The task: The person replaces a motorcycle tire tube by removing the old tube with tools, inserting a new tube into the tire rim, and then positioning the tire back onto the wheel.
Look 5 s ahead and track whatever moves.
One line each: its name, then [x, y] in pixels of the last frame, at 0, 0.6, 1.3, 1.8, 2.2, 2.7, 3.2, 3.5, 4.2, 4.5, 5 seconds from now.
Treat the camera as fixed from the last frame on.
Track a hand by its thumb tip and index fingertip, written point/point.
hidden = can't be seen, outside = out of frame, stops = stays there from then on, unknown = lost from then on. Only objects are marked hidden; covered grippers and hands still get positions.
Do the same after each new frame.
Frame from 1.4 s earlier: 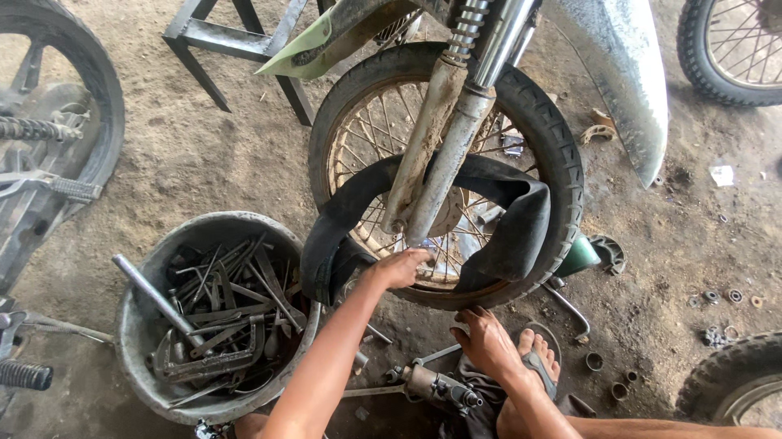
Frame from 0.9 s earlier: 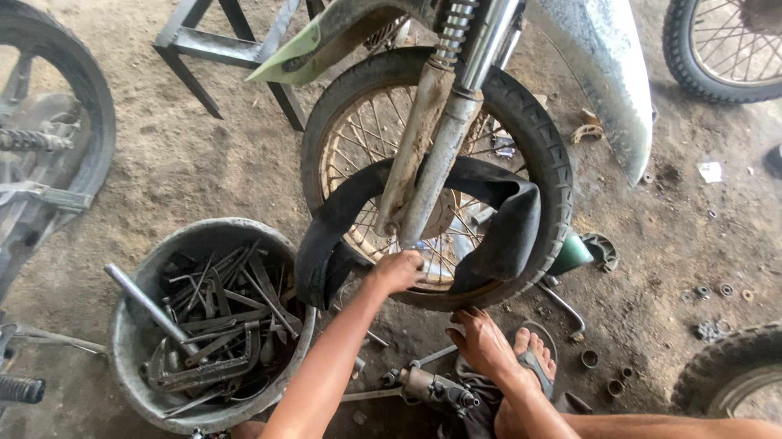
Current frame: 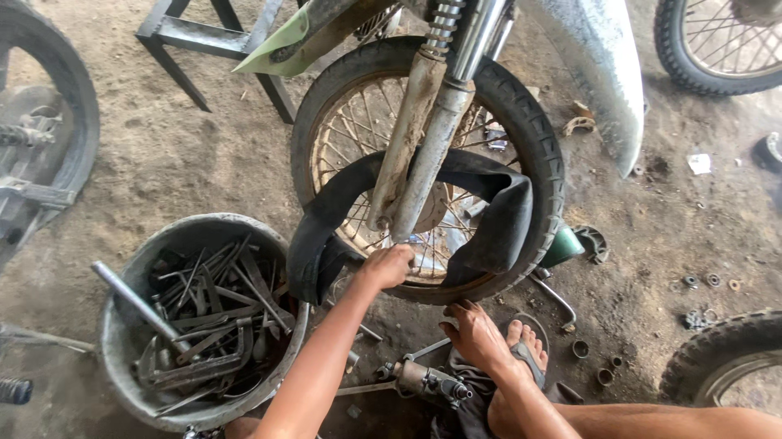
black rubber inner tube: [354, 183] [354, 183] [343, 193] [341, 174] [315, 166] [312, 145] [344, 199] [348, 204] [346, 212] [346, 220] [345, 227]
left hand: [392, 267]/[417, 256] [408, 281]/[415, 265] [319, 259]/[297, 245] [315, 259]/[311, 248] [290, 273]/[277, 240] [297, 243]/[278, 238] [330, 230]/[329, 221] [400, 301]/[397, 286] [414, 302]/[411, 292] [420, 307]/[423, 298] [423, 304]/[420, 288]
right hand: [443, 325]/[446, 314] [451, 324]/[473, 334] [487, 280]/[497, 279] [561, 241]/[590, 227] [480, 277]/[505, 270] [492, 260]/[505, 246] [410, 268]/[408, 249] [422, 265]/[425, 262] [442, 277]/[440, 268] [451, 289]/[448, 280] [430, 287]/[433, 286]

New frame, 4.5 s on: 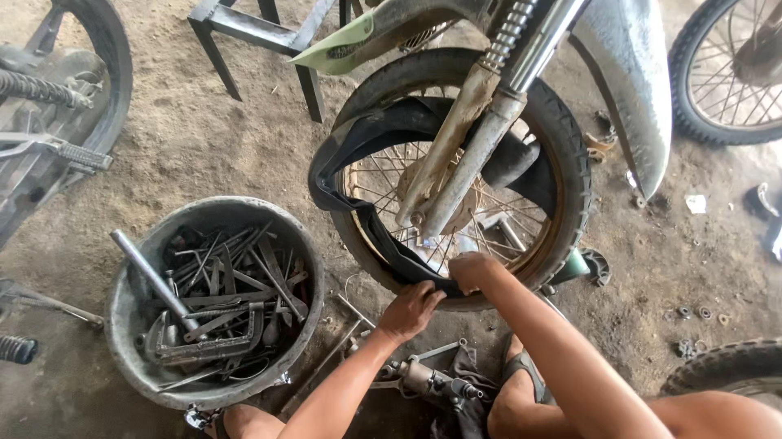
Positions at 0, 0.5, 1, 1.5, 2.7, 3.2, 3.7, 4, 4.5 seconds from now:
black rubber inner tube: [367, 217] [365, 224] [366, 228] [369, 229] [370, 181] [365, 182] [371, 179] stops
left hand: [436, 306]/[440, 298] [440, 303]/[439, 287] [446, 315]/[449, 293] [448, 315]/[449, 297] [423, 306]/[425, 289] [427, 300]/[426, 287] [443, 315]/[444, 287] [465, 321]/[463, 284] [467, 308]/[462, 282]
right hand: [466, 292]/[463, 284] [446, 289]/[447, 289] [486, 287]/[487, 282] [494, 298]/[492, 291] [483, 274]/[483, 275] [450, 285]/[455, 285] [457, 291]/[463, 285] [496, 276]/[495, 277] [500, 280]/[501, 280]

